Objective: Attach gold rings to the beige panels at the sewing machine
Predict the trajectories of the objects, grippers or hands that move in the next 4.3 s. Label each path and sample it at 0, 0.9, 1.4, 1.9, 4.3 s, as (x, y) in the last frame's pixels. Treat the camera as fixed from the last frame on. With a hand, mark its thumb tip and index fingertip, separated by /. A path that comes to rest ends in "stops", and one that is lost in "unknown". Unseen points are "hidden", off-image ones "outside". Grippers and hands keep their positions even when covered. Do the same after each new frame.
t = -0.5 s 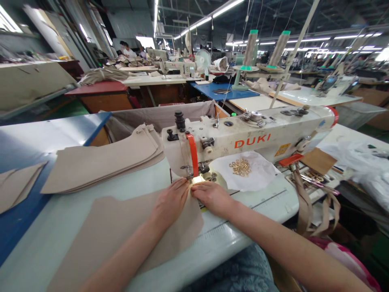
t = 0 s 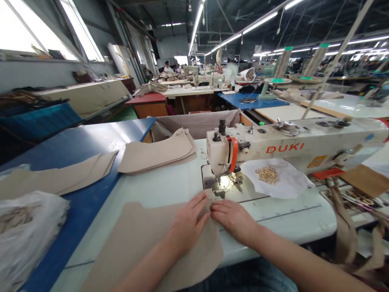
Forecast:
beige fabric panel: (157, 243) (150, 151) stops
beige fabric panel: (52, 180) (52, 180) (12, 184) hidden (159, 216)
left hand: (206, 216)/(209, 199) (169, 160)/(165, 154) (89, 164)/(73, 164) unknown
right hand: (212, 218)/(209, 218) (216, 213)/(207, 209) (214, 216)/(206, 212) (215, 217)/(207, 213) (206, 227)/(199, 213)

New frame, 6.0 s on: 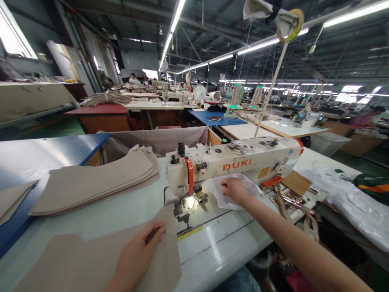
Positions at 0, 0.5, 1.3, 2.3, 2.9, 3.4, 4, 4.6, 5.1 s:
gold ring: (222, 186) (210, 208) (174, 249) (173, 248) (172, 266) (167, 265) (165, 269) (171, 270) (173, 267)
small beige fabric strip: (162, 230) (163, 232) (169, 249) (169, 252) (168, 269) (163, 267) (164, 272) (168, 267) (171, 264)
left hand: (162, 229)/(166, 230) (163, 232)/(167, 231) (163, 256)/(173, 252) (170, 257)/(171, 260) (169, 268)/(170, 274) (167, 261)/(162, 265) (169, 271)/(163, 272) (166, 276)/(162, 279) (172, 269)/(169, 269)
right hand: (219, 187)/(220, 188) (210, 212)/(210, 209) (175, 252)/(176, 244) (170, 250)/(176, 249) (170, 267)/(171, 263) (165, 265)/(167, 263) (165, 270)/(167, 266) (178, 270)/(173, 277) (175, 267)/(177, 272)

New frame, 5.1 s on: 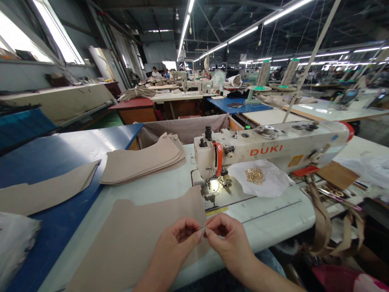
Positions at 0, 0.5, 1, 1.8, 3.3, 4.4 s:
beige fabric panel: (140, 238) (140, 238) (140, 238) (143, 251) (144, 249) (145, 248)
gold ring: (204, 232) (203, 232) (203, 222) (199, 201) hidden hidden
small beige fabric strip: (202, 230) (202, 230) (207, 222) (201, 200) hidden hidden
left hand: (204, 233)/(201, 233) (202, 234)/(203, 234) (190, 213)/(194, 202) (198, 203)/(201, 206) (202, 201)/(204, 205) (203, 201)/(205, 204)
right hand: (206, 233)/(208, 237) (207, 231)/(205, 238) (212, 220)/(209, 227) (203, 202)/(202, 206) (207, 226)/(207, 226) (207, 225)/(206, 225)

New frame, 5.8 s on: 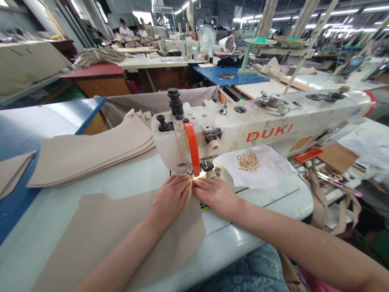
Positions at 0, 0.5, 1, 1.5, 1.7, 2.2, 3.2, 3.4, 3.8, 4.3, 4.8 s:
beige fabric panel: (122, 238) (124, 233) (120, 243) (120, 243) (119, 243) (117, 243) outside (20, 205) (77, 142) (87, 147) (87, 147)
left hand: (191, 184)/(195, 183) (190, 182)/(195, 182) (189, 187)/(194, 181) (189, 189)/(194, 186) (188, 189)/(194, 183) (189, 187)/(194, 181) outside outside (97, 148)/(99, 140) outside outside
right hand: (195, 195)/(196, 194) (195, 192)/(196, 193) (194, 199)/(195, 197) (195, 201)/(195, 199) (195, 198)/(195, 197) (195, 197)/(194, 195) (185, 240)/(174, 235) (185, 239)/(174, 231) (184, 235)/(176, 233) (186, 236)/(178, 231) (183, 240)/(179, 232)

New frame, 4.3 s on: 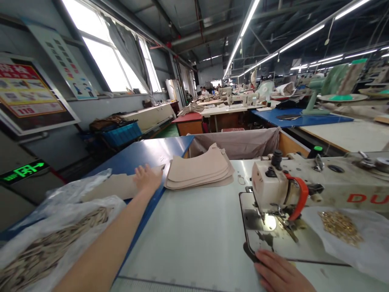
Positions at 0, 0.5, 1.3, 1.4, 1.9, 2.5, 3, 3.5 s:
beige fabric panel: (120, 185) (112, 185) (195, 263) (194, 260) (209, 266) stops
left hand: (164, 170)/(158, 168) (142, 169)/(140, 167) outside/(254, 274) (226, 271)/(225, 242) (219, 261)/(215, 231) (82, 237)/(81, 244) unknown
right hand: (263, 278)/(254, 267) (264, 280)/(255, 268) (268, 274)/(254, 256) (271, 273)/(256, 261) outside/(252, 276) (269, 291)/(254, 272) outside/(252, 275) (307, 277)/(284, 259)

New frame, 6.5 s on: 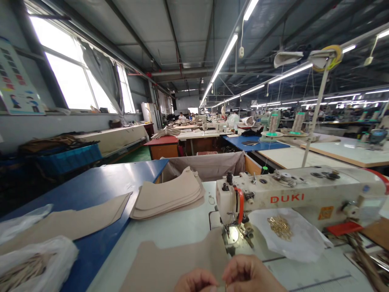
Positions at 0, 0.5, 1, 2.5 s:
gold ring: hidden hidden (227, 289) outside
small beige fabric strip: (221, 289) (221, 290) (221, 291) outside

